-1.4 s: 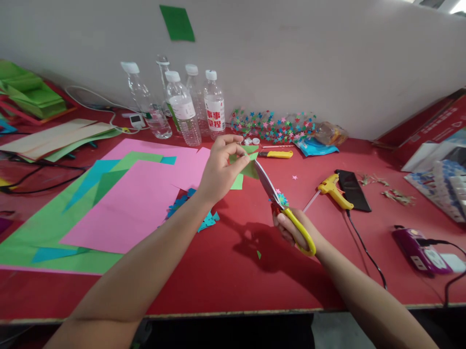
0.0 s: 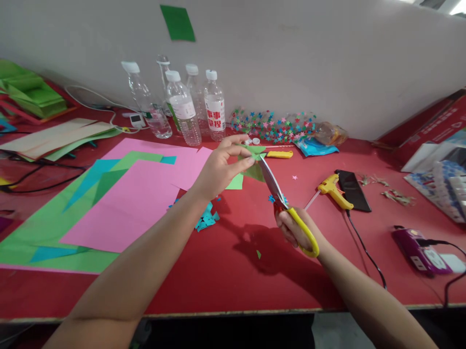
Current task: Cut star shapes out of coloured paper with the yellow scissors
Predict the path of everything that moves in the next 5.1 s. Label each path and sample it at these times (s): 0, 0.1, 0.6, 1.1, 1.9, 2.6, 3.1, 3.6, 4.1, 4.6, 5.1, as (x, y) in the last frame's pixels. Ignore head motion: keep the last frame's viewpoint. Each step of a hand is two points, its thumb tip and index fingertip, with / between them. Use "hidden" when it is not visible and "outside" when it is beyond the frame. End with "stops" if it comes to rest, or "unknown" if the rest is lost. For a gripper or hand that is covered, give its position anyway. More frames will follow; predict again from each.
small green paper with star cutouts: (255, 163) (253, 163) (252, 165) (252, 165) (253, 164) (261, 164) (257, 164) (257, 163) (261, 164) (265, 173) (265, 177)
left hand: (253, 160)/(252, 162) (252, 159)/(251, 162) (251, 160)/(251, 165) (251, 159)/(251, 164) (251, 161)/(252, 165) (255, 163)/(254, 172) (249, 166)/(246, 175) (251, 165)/(249, 175) (258, 164)/(261, 173) (259, 165)/(259, 174) (261, 167)/(262, 176)
right hand: (275, 213)/(282, 225) (275, 214)/(283, 226) (274, 216)/(283, 228) (274, 216)/(284, 228) (274, 216)/(285, 229) (278, 212)/(286, 229) (277, 218)/(286, 228) (276, 221)/(286, 229) (278, 212)/(278, 231) (277, 211)/(278, 232) (280, 203)/(282, 222)

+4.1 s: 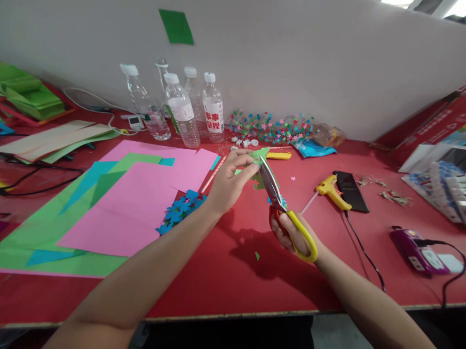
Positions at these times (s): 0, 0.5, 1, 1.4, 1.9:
yellow-handled scissors: (286, 211) (284, 211) (289, 203) (305, 189) (334, 184)
small green paper with star cutouts: (259, 166) (263, 174) (263, 179) (274, 189) (301, 175)
left hand: (256, 165)/(259, 174) (257, 166)/(257, 175) (259, 168)/(260, 177) (268, 181)/(267, 187) (274, 195)/(269, 201)
right hand: (276, 213)/(277, 233) (275, 212)/(277, 234) (278, 204)/(280, 223) (282, 196)/(292, 210) (312, 180)/(319, 193)

